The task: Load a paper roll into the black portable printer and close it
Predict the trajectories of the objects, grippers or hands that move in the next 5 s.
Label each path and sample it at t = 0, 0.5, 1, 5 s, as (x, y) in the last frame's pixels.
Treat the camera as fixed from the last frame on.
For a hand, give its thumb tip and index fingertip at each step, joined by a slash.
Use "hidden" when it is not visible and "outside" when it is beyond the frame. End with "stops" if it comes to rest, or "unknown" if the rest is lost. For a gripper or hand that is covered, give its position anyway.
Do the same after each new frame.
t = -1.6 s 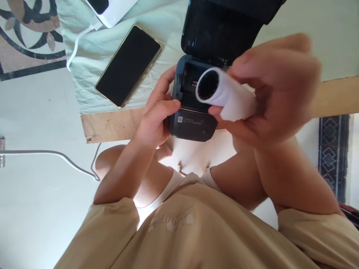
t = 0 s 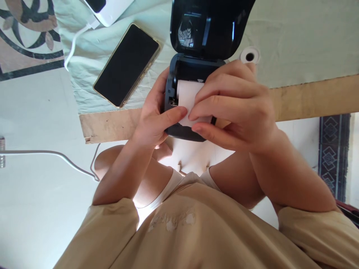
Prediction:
thin white paper roll with wide black core: (192, 93) (194, 93) (196, 95) (200, 92)
left hand: (188, 105)/(188, 75) (184, 109)/(186, 76) (188, 116)/(183, 77) (173, 79)/(193, 85)
right hand: (193, 127)/(194, 119) (210, 108)/(212, 93) (220, 95)/(233, 84) unknown

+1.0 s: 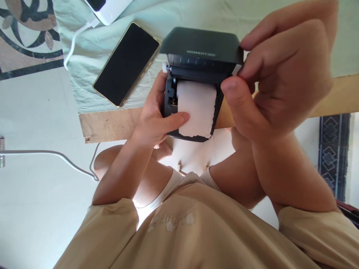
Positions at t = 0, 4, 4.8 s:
thin white paper roll with wide black core: (196, 94) (200, 91) (208, 95)
left hand: (188, 115)/(183, 76) (174, 78)/(193, 84) (187, 89)/(198, 83)

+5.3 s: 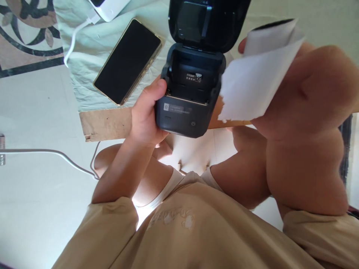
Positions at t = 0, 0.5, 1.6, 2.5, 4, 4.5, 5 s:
black portable printer: (191, 88) (190, 86) (191, 87) (192, 89) (192, 90) (195, 94) (195, 94)
thin white paper roll with wide black core: (268, 52) (328, 19) (277, 23) stops
thick white paper roll with narrow core: hidden (246, 63) (247, 62) (277, 37) hidden (213, 79) (212, 74)
left hand: (161, 74)/(181, 77) (159, 79)/(174, 69) (161, 77)/(188, 74) (165, 80)/(187, 77) (173, 82)/(188, 72) (179, 83)/(194, 79) (179, 86)/(190, 75)
right hand: (255, 65)/(237, 60) (293, 39)/outside (236, 72)/(235, 51) (258, 57)/outside unknown

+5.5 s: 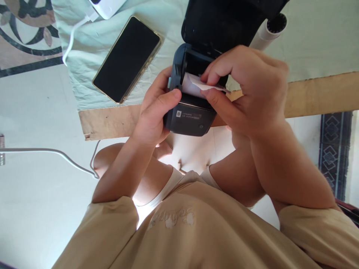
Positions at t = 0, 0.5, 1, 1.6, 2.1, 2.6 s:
thick white paper roll with narrow core: (197, 86) (195, 87) (191, 81) (190, 82) (196, 84) (198, 86)
left hand: (178, 80)/(190, 76) (170, 72)/(186, 77) (165, 74)/(183, 81) (179, 87)/(186, 78) (179, 87)/(186, 79) (182, 99)/(188, 82)
right hand: (207, 90)/(211, 89) (208, 99)/(217, 98) (198, 105)/(198, 106) (193, 117)/(193, 116) unknown

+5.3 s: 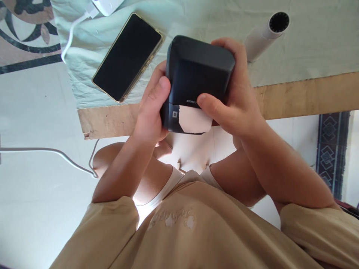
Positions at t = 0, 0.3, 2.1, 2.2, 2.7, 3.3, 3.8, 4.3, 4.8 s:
black portable printer: (196, 84) (197, 83) (204, 88) stops
thin white paper roll with wide black core: (266, 36) (266, 36) (266, 36) (266, 36) (266, 36) (266, 36) (310, 25) hidden (220, 71)
thick white paper roll with narrow core: (195, 117) (196, 115) (270, 48) (293, 38) outside (329, 29) stops
left hand: (162, 72)/(182, 64) (157, 65)/(185, 63) (179, 79)/(197, 60) (177, 78)/(195, 61) (171, 81)/(192, 60) (174, 71)/(198, 64) (176, 76)/(195, 66) (185, 77)/(194, 60) (187, 78)/(192, 63)

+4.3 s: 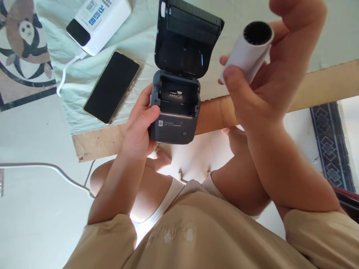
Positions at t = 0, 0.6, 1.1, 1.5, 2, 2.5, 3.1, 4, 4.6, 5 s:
thin white paper roll with wide black core: (248, 52) (177, 96) (172, 107) (179, 106) (174, 120) (173, 136) (174, 135) (172, 125) (179, 104) (184, 113)
left hand: (155, 101)/(164, 85) (156, 103)/(163, 87) (151, 108)/(165, 93) (167, 119)/(162, 86) (168, 118)/(158, 86) (154, 113)/(166, 97) (149, 107)/(166, 96) (138, 95)/(162, 96) (148, 100)/(174, 97) (162, 110)/(179, 102)
right hand: (230, 72)/(253, 18) (183, 100)/(182, 104) (179, 125)/(179, 132) unknown

